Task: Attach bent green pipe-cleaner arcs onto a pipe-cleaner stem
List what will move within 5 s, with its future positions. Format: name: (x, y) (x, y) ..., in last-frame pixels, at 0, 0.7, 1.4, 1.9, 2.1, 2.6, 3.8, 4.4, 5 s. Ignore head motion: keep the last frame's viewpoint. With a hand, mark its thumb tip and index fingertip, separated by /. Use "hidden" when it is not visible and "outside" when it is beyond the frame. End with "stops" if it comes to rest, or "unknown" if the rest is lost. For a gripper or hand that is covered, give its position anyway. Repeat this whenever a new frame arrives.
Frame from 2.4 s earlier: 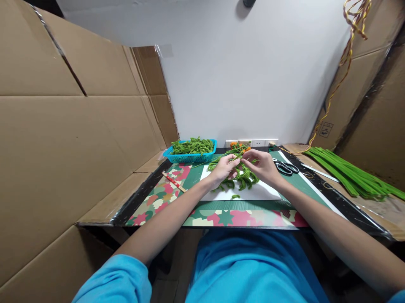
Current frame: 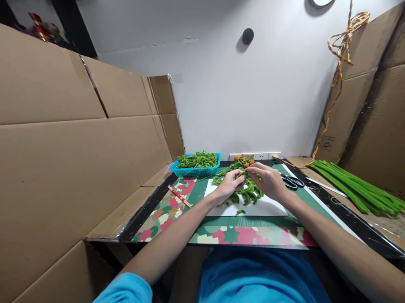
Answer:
left hand: (250, 174)/(245, 178) (247, 172)/(244, 173) (247, 174)/(245, 173) (251, 175)/(249, 176) (250, 175)/(247, 176) (246, 176)/(243, 177) (243, 180)/(239, 181) (247, 176)/(243, 178) (249, 175)/(247, 178)
right hand: (249, 172)/(244, 171) (247, 172)/(245, 170) (245, 175)/(249, 181) (246, 169)/(252, 183) (246, 169)/(251, 182) (246, 180)/(243, 175) (245, 181)/(249, 187) (248, 176)/(249, 180) (247, 172)/(252, 181)

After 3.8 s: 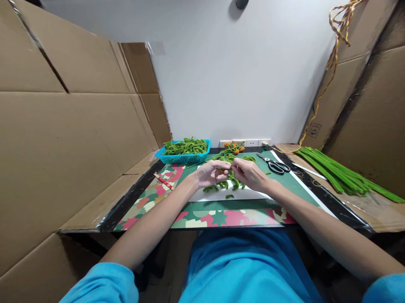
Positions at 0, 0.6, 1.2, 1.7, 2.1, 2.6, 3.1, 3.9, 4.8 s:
bundle of green pipe-cleaner arcs with a short stem: (230, 167) (232, 163) (233, 162) (233, 164) (235, 160) (235, 162) (234, 159) (234, 160) (237, 163)
left hand: (231, 167)/(227, 169) (235, 162)/(231, 165) (237, 161)/(235, 165) (235, 167)/(237, 169) (236, 158)/(235, 163) (239, 162)/(236, 167) (233, 163)/(237, 162) (238, 159)/(235, 168) (242, 163)/(240, 167)
right hand: (233, 168)/(236, 174) (236, 163)/(237, 167) (235, 159)/(240, 168) (234, 163)/(243, 167) (236, 157)/(241, 165) (236, 162)/(239, 169) (235, 156)/(242, 166) (235, 157)/(239, 164) (239, 151)/(244, 162)

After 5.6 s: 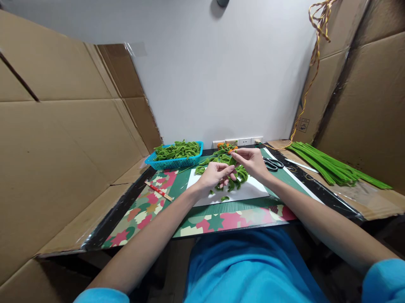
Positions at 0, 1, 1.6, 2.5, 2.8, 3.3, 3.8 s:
bundle of green pipe-cleaner arcs with a short stem: (231, 167) (228, 170) (229, 169) (223, 190) (228, 195) stops
left hand: (238, 166)/(236, 175) (233, 167)/(229, 176) (231, 166)/(227, 178) (223, 190)/(215, 200) (224, 194)/(219, 201) (226, 200)/(229, 198) (229, 195)/(224, 197)
right hand: (231, 155)/(232, 160) (234, 163)/(227, 162) (236, 168)/(229, 167) (240, 163)/(243, 174) (237, 163)/(247, 175) (235, 164)/(246, 176) (233, 164)/(244, 176)

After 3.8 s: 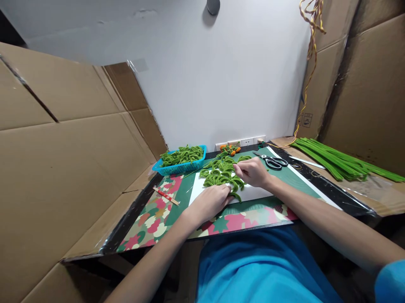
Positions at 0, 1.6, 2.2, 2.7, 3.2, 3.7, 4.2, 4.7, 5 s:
left hand: (233, 197)/(228, 199) (188, 159)/(185, 155) (187, 159)/(187, 155) (186, 158)/(186, 155) (185, 156)/(184, 153) (183, 157)/(183, 154) (181, 160)/(180, 155) (178, 160)/(179, 154) (177, 161)/(178, 155)
right hand: (234, 166)/(246, 177) (269, 153)/(271, 153) (266, 159)/(266, 157) (261, 155)/(263, 156) (259, 152)/(263, 153) (258, 153)/(261, 154) (256, 155)/(258, 157) (253, 156)/(257, 159) (253, 157)/(256, 159)

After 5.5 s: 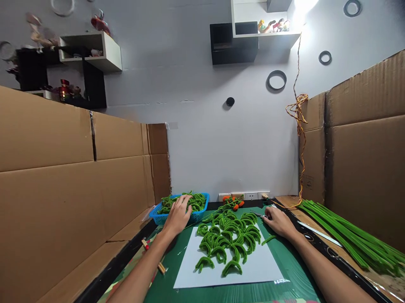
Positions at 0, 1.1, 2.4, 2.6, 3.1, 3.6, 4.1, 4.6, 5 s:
short straight green pipe-cleaner piece: (269, 239) (269, 239) (269, 239) (269, 239) (269, 239) (269, 239) (269, 239) (268, 240) (237, 227)
left hand: (190, 204)/(194, 197) (196, 214)/(201, 210) (192, 204)/(196, 203) (191, 203)/(195, 203) (201, 207)/(204, 205) (213, 215)/(215, 216) (214, 217)/(216, 218) (218, 218)/(220, 220) (237, 223)/(238, 226)
right hand: (265, 215)/(267, 218) (264, 215)/(266, 218) (271, 217)/(273, 220) (272, 217)/(273, 220) (276, 211)/(277, 213) (305, 210)/(311, 209) (282, 210)/(286, 212) (274, 241)/(280, 239) (242, 225)/(241, 227)

